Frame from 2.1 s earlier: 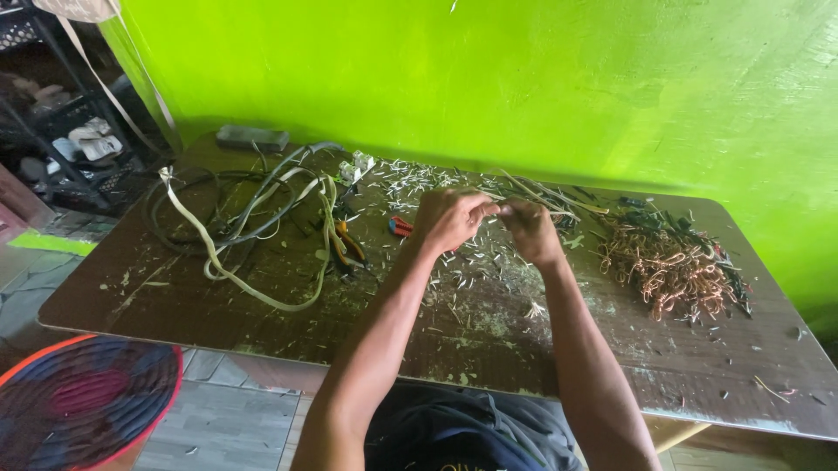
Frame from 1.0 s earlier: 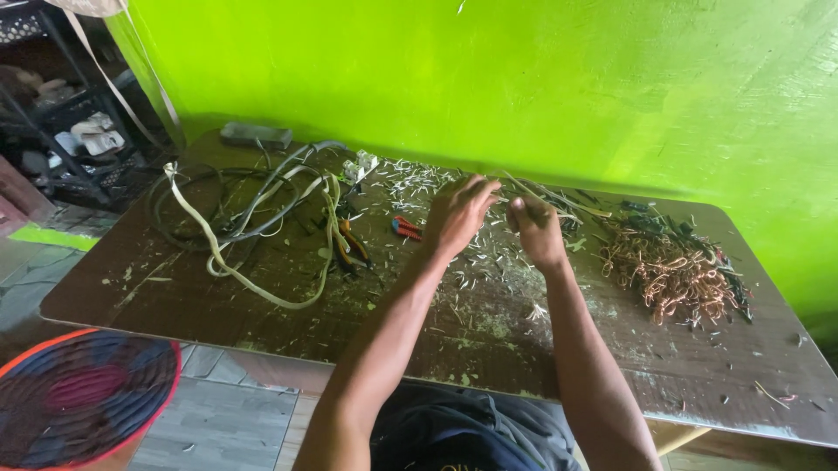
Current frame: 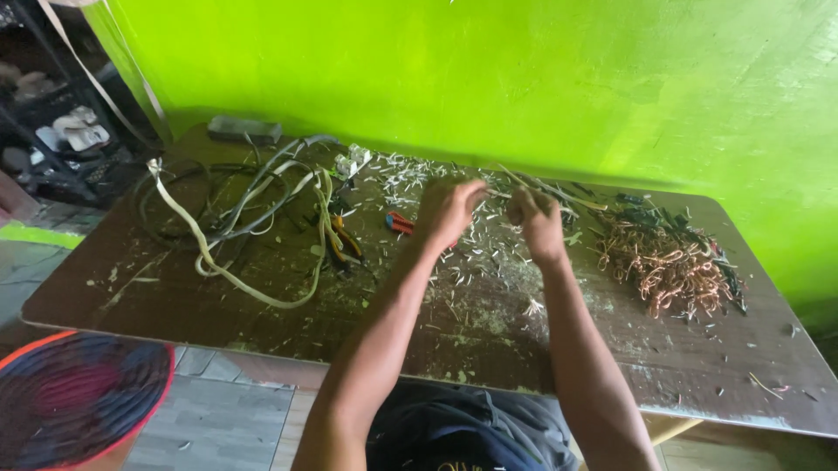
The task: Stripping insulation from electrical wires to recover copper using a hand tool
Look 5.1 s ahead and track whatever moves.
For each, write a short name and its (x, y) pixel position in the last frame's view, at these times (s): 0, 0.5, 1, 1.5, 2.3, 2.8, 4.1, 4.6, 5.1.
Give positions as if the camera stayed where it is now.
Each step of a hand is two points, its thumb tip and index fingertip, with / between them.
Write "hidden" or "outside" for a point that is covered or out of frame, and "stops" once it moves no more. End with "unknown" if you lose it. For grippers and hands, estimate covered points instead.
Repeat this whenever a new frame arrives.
thin copper wire: (499, 194) (490, 190) (484, 189) (476, 187) (488, 188) (502, 200) (473, 208) (496, 206) (495, 205)
left hand: (473, 196)/(488, 189) (462, 185)/(470, 183) (466, 182)/(465, 173) (474, 178)/(461, 159) (475, 188)/(480, 182) (489, 204)/(500, 202) (482, 191)/(463, 216) (493, 206)/(503, 191) (495, 204)/(485, 219)
right hand: (519, 191)/(509, 211) (512, 196)/(502, 212) (505, 203)/(497, 219) (497, 201)/(498, 226) (502, 200)/(503, 227) (503, 205)/(498, 228) (473, 217)/(473, 224) (496, 207)/(492, 230) (495, 211)/(494, 225)

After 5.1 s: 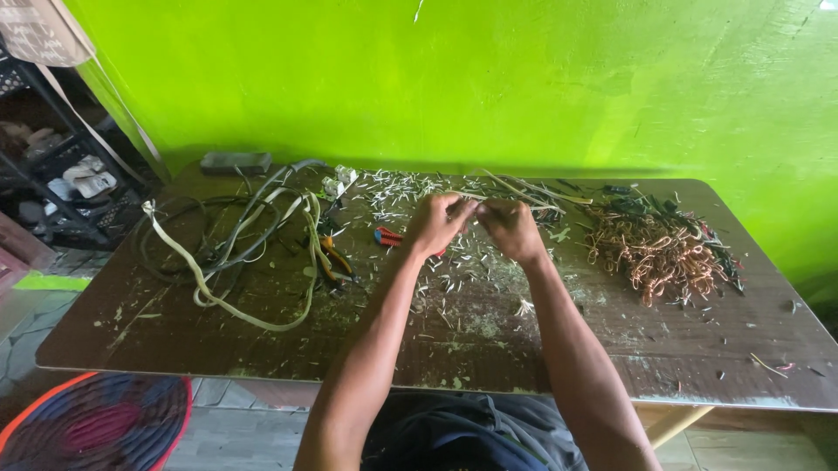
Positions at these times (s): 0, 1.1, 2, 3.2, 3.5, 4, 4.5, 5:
left hand: (475, 206)/(468, 222) (481, 222)/(470, 199) (463, 202)/(445, 226) (474, 208)/(475, 192) (477, 207)/(475, 203) (476, 218)/(488, 192) (478, 217)/(486, 193) (482, 215)/(473, 202)
right hand: (479, 213)/(480, 227) (481, 206)/(485, 227) (467, 220)/(464, 223) (485, 198)/(483, 216) (486, 201)/(486, 219) (490, 194)/(484, 211) (498, 190)/(499, 211) (483, 198)/(482, 212)

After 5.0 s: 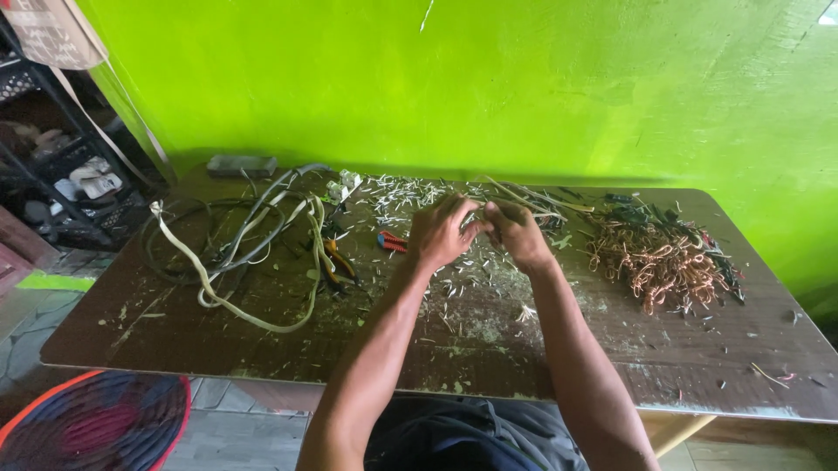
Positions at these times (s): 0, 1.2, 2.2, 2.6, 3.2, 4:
left hand: (485, 221)/(476, 208) (480, 212)/(468, 181) (477, 210)/(488, 195) (472, 218)/(483, 212) (472, 231)/(489, 206) (487, 228)/(482, 208)
right hand: (487, 204)/(485, 218) (482, 207)/(481, 233) (491, 201)/(506, 228) (487, 207)/(497, 233) (501, 201)/(514, 226) (499, 197)/(506, 224)

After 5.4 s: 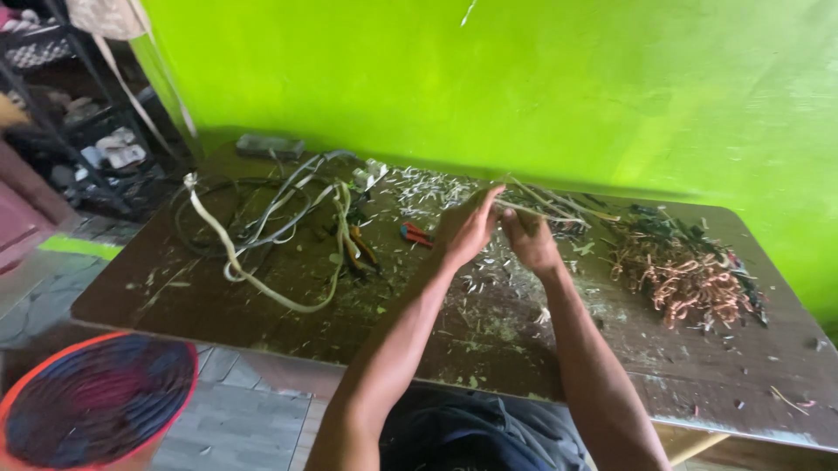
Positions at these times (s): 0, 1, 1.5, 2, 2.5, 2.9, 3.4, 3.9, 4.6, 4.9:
left hand: (491, 212)/(503, 184) (490, 228)/(511, 193) (507, 224)/(505, 205) (494, 199)/(480, 222) (496, 212)/(495, 210) (502, 203)/(489, 223) (494, 198)/(488, 222) (503, 218)/(503, 207) (502, 224)/(504, 204) (497, 224)/(493, 208)
right hand: (504, 213)/(501, 235) (523, 208)/(524, 233) (523, 201)/(527, 228) (499, 223)/(503, 242) (506, 215)/(503, 234) (496, 216)/(495, 222) (493, 213)/(492, 219) (511, 210)/(499, 224) stops

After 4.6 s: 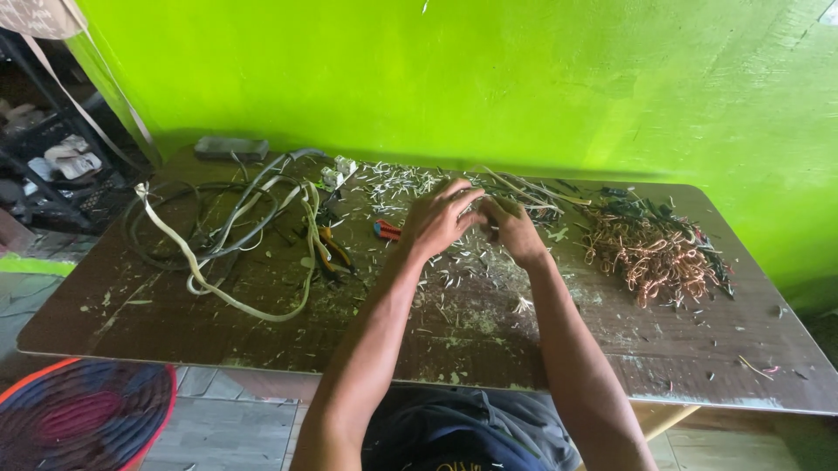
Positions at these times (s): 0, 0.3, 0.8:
thin copper wire: (482, 207) (478, 206) (463, 205)
left hand: (480, 215)/(481, 195) (476, 215)/(470, 199) (468, 187)/(453, 217)
right hand: (485, 201)/(481, 218) (483, 205)/(477, 217) (468, 211)/(466, 226)

